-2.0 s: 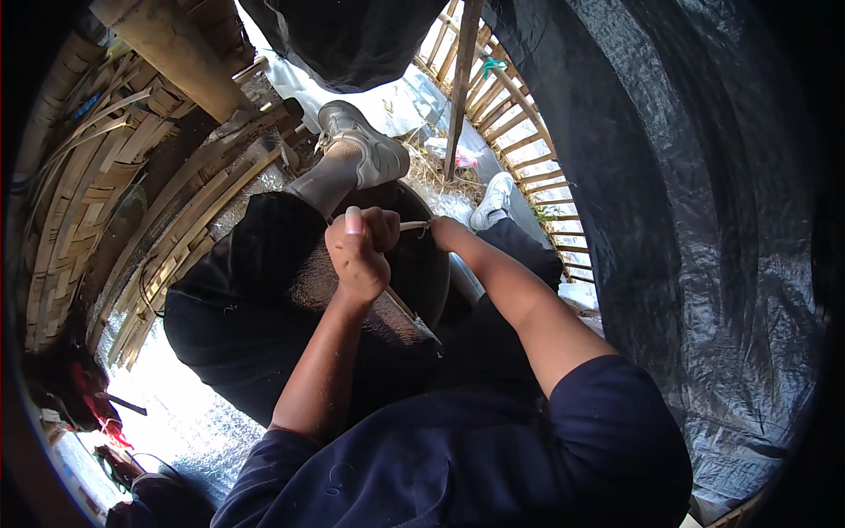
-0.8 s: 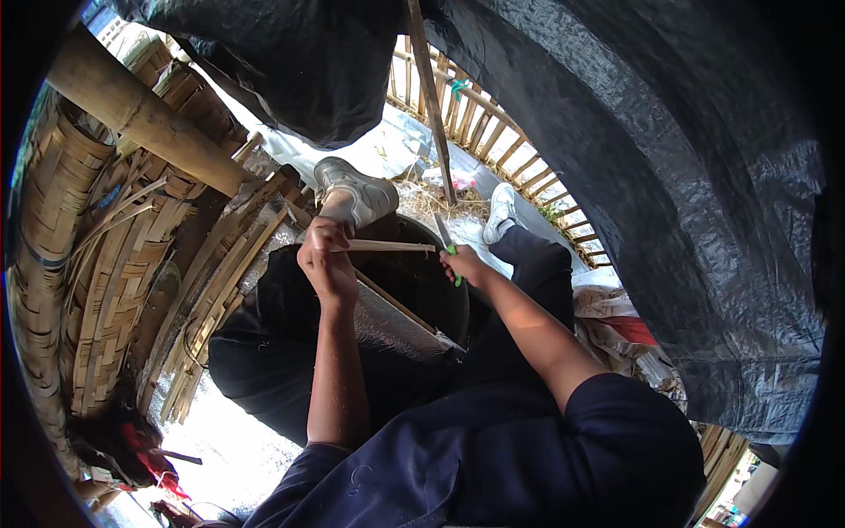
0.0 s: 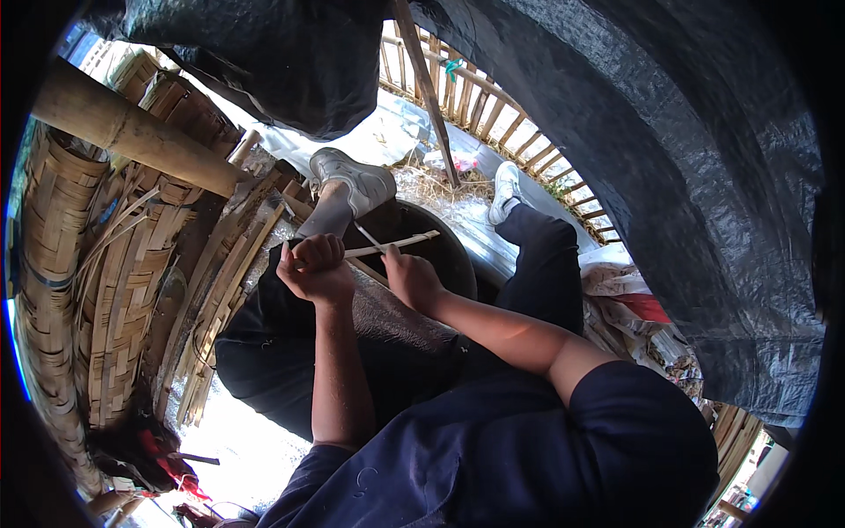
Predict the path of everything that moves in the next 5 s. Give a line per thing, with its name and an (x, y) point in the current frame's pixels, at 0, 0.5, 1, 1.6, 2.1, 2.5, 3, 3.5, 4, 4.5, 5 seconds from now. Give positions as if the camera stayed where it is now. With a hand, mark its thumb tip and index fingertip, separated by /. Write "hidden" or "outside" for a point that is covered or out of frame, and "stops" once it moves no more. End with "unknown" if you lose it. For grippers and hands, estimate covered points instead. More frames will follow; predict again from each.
green-handled knife: (378, 244) (418, 231) (414, 242) (417, 240) (390, 243) (405, 238) (383, 245) (383, 247) (404, 250) (455, 240) (445, 236)
left hand: (284, 250)/(311, 271) (283, 256)/(313, 270) (285, 251)/(315, 267) (291, 248)/(315, 264) (276, 256)/(308, 269) (306, 256)/(324, 272) (293, 257)/(318, 271) (290, 255)/(315, 269) (293, 251)/(317, 265) (314, 238)/(336, 254) (299, 240)/(324, 255)
right hand: (386, 260)/(394, 257) (420, 243)/(426, 241) (420, 253)/(424, 249) (417, 249)/(423, 248) (398, 255)/(405, 252) (409, 251)/(416, 249) (392, 260)/(400, 257) (397, 261)/(403, 253) (413, 261)/(420, 257) (461, 260)/(466, 250) (450, 251)/(454, 246)

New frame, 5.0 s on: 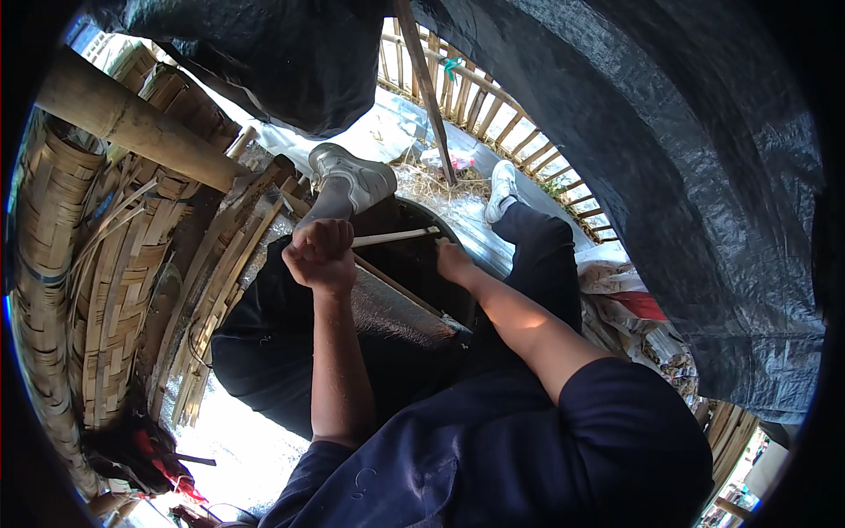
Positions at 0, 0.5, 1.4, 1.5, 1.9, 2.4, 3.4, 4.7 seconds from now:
thin bamboo strip: (370, 240) (361, 241) (374, 234) (367, 238) (372, 227) (364, 236) (373, 229) (416, 230)
green-handled knife: (434, 236) (424, 238) (437, 238) (430, 245) (434, 238) (398, 241) (370, 253) (379, 245)
left hand: (293, 243)/(318, 258) (271, 252)/(301, 267) (275, 245)/(306, 263) (275, 253)/(304, 271) (294, 234)/(318, 254) (283, 251)/(308, 268) (278, 234)/(301, 256) (345, 256)/(347, 280)
right hand: (440, 251)/(444, 247) (429, 248)/(435, 247) (437, 247)/(441, 247) (426, 252)/(432, 253) (434, 243)/(438, 250) (401, 249)/(405, 256) (374, 266)/(383, 267) (393, 264)/(399, 267)

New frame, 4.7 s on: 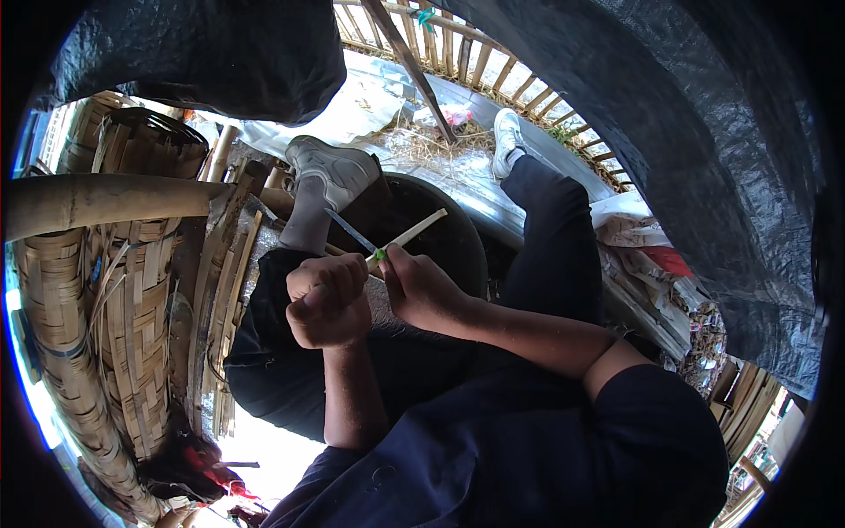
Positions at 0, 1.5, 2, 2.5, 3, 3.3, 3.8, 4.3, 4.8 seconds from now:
thin bamboo strip: (396, 243) (350, 262) (386, 276) (350, 272) (363, 261) (376, 274) (384, 273) (399, 285) (367, 273)
green-handled knife: (368, 246) (397, 230) (415, 229) (388, 237) (416, 221) (422, 225) (414, 227) (430, 217) (445, 209)
left hand: (311, 298)/(326, 311) (254, 288)/(287, 300) (303, 306)/(330, 304) (251, 298)/(293, 302) (266, 247)/(316, 264) (283, 277)/(334, 294) (308, 272)/(336, 294) (343, 297)/(372, 317) (303, 292)/(332, 310)
right hand: (386, 266)/(394, 268) (409, 240)/(415, 232) (424, 239)/(427, 235) (403, 249)/(411, 244) (427, 233)/(435, 226) (434, 241)/(437, 229) (429, 245)/(434, 236) (488, 233)/(493, 223) (442, 221)/(452, 225)

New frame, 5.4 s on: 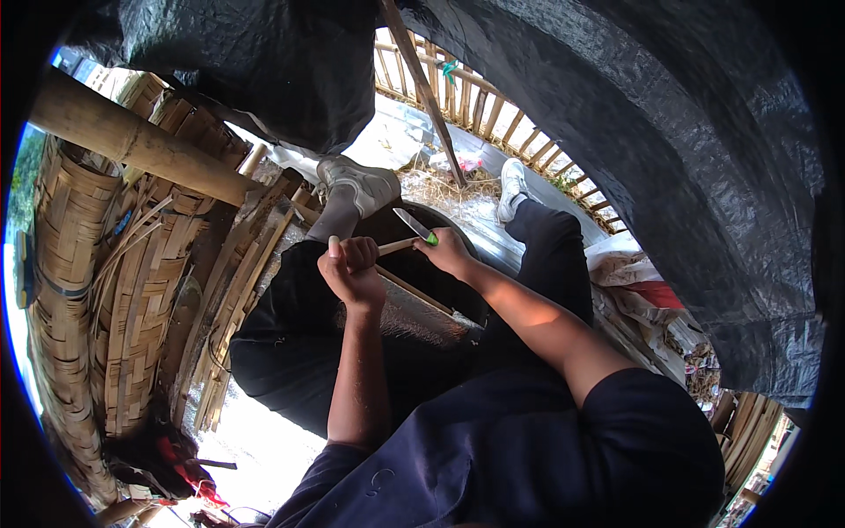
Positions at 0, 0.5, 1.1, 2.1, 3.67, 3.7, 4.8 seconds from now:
thin bamboo strip: (389, 247) (389, 247) (388, 249) (381, 241) (369, 245) (366, 247) (387, 237)
green-handled knife: (424, 232) (420, 230) (418, 230) (465, 243) (397, 243) (397, 245) (437, 237)
left hand: (328, 244)/(347, 272) (329, 238)/(349, 269) (328, 241)/(349, 270) (305, 231)/(327, 262) (287, 255)/(312, 274) (283, 257)/(309, 275) (309, 244)/(329, 260)
right hand: (415, 243)/(428, 246) (417, 241)/(429, 243) (416, 242)/(431, 245) (464, 253)/(473, 259) (403, 249)/(408, 245) (402, 250)/(407, 245) (440, 246)/(444, 245)

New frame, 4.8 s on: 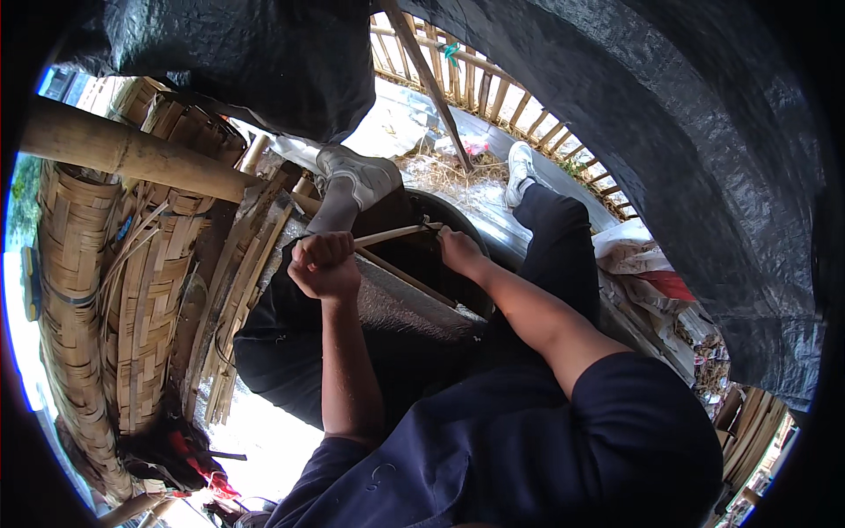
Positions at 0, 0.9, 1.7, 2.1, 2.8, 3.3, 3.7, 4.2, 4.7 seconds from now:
thin bamboo strip: (374, 239) (363, 248) (367, 250) (376, 246) (382, 242) (393, 243) (396, 244) (382, 244) (385, 241)
green-handled knife: (433, 230) (412, 241) (427, 241) (431, 238) (448, 223) (445, 227) hidden hidden hidden
left hand: (294, 252)/(318, 266) (288, 265)/(309, 277) (292, 256)/(317, 272) (310, 253)/(328, 269) (313, 257)/(337, 273) (331, 254)/(354, 278) (339, 255)/(361, 279) (324, 252)/(351, 277) (332, 254)/(360, 275)
right hand: (437, 239)/(441, 237) (415, 247)/(422, 245) (434, 249)/(439, 253) (440, 248)/(443, 250) (450, 232)/(457, 232) (453, 240)/(457, 240) (456, 232)/(453, 227) (448, 228)/(449, 228) (444, 229)/(444, 225)

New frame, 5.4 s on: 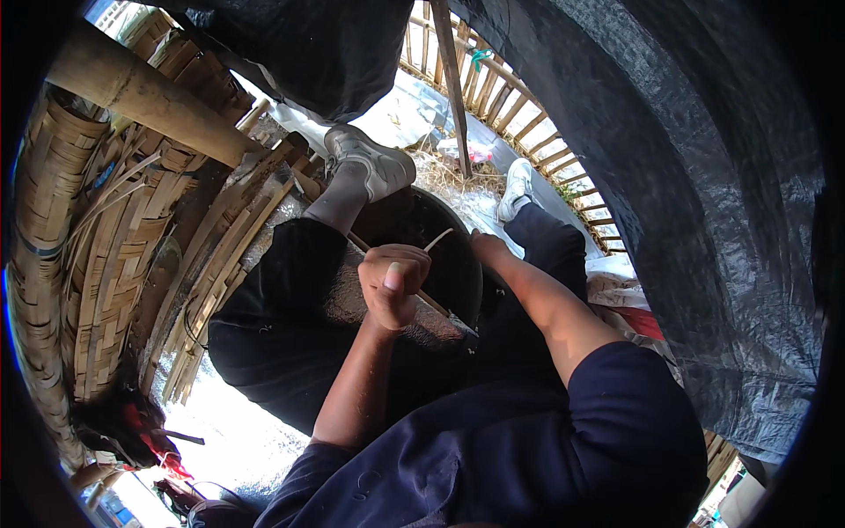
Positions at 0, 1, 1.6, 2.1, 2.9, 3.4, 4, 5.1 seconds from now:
thin bamboo strip: (430, 246) (402, 254) (423, 242) (401, 236) (413, 234) (399, 233) (409, 226) (421, 225)
green-handled knife: hidden (469, 226) (397, 228) (402, 232) (441, 230) (406, 227) (449, 226) (449, 224)
left hand: (391, 273)/(399, 293) (335, 243)/(367, 249) (336, 240)/(360, 262) (313, 238)/(337, 262) (319, 228)/(342, 252) (312, 236)/(331, 257) (318, 222)/(340, 247) (328, 238)/(352, 253)
right hand: (479, 244)/(478, 238) (470, 234)/(468, 242) (412, 256)/(417, 260) (411, 244)/(419, 244) (440, 233)/(446, 233) (416, 242)/(420, 239) (452, 237)/(459, 236) (461, 236)/(462, 236)

